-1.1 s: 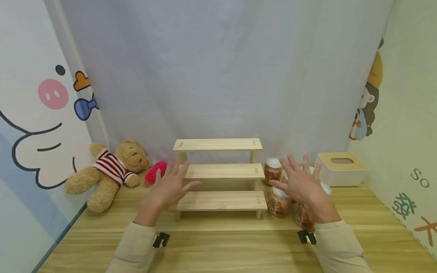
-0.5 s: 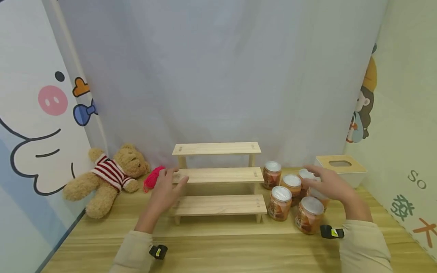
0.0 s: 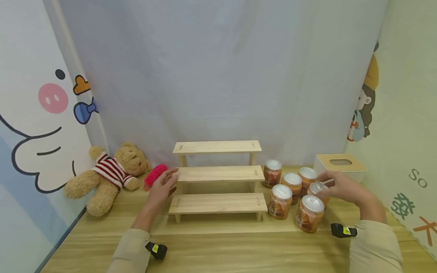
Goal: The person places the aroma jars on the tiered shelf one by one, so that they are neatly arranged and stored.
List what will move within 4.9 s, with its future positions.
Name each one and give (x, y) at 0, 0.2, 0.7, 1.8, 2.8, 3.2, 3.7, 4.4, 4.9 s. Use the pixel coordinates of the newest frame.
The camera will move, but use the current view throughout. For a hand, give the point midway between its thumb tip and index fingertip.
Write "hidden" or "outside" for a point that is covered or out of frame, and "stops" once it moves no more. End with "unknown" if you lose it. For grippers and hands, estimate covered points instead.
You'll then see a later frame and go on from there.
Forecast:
orange aroma jar with silver lid: (318, 193) (318, 193) (318, 193) (284, 170) (202, 169) (196, 143) (202, 136) stops
right hand: (306, 184) (309, 189) (308, 188) (279, 160) (194, 159) (193, 136) (199, 131) (206, 147) (256, 167)

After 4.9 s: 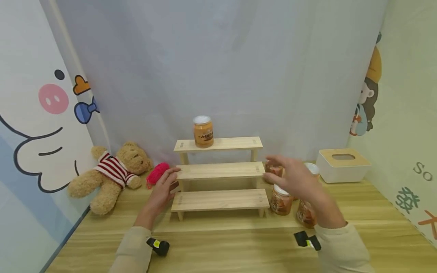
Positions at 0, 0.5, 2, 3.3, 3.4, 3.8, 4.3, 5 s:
orange aroma jar with silver lid: (307, 214) (307, 214) (305, 188) (232, 132) (231, 132) stops
right hand: (258, 164) (300, 179) (294, 181) (226, 128) (226, 130) (231, 133) (290, 158) (300, 168)

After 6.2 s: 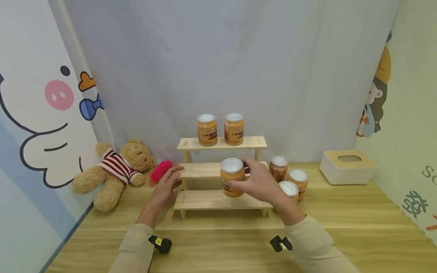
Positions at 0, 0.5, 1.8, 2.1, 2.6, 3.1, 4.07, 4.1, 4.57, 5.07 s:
orange aroma jar with silver lid: (232, 177) (206, 161) (204, 158) stops
orange aroma jar with silver lid: (287, 195) (287, 195) (287, 195) (287, 195) (285, 199) (290, 202) (237, 160) stops
right hand: (229, 169) (204, 155) (256, 178) (274, 189) (277, 191) (280, 193) (236, 153) (236, 153) (242, 160) (295, 175)

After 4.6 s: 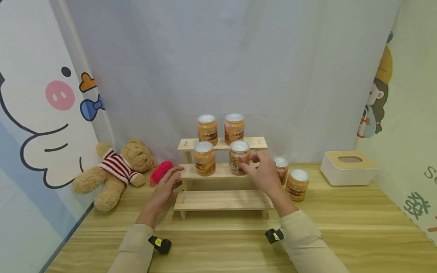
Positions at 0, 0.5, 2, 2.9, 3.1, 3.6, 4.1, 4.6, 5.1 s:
orange aroma jar with silver lid: (297, 185) (297, 185) (241, 201) (219, 189) stops
orange aroma jar with silver lid: (281, 171) (281, 171) (281, 171) (281, 171) (281, 171) (278, 170) (282, 175) (287, 174) (262, 191)
right hand: (242, 160) (295, 176) (236, 193) (242, 159) (271, 152) (271, 158) (276, 164) (279, 166) (256, 181)

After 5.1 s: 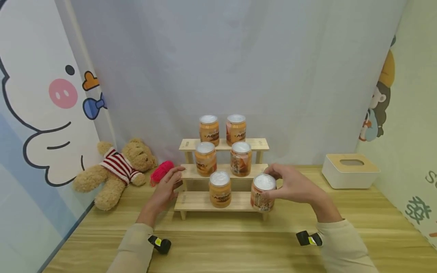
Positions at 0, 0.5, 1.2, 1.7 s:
orange aroma jar with silver lid: (263, 193) (252, 194) (252, 190) (252, 190)
right hand: (257, 182) (247, 184) (249, 181) (256, 175)

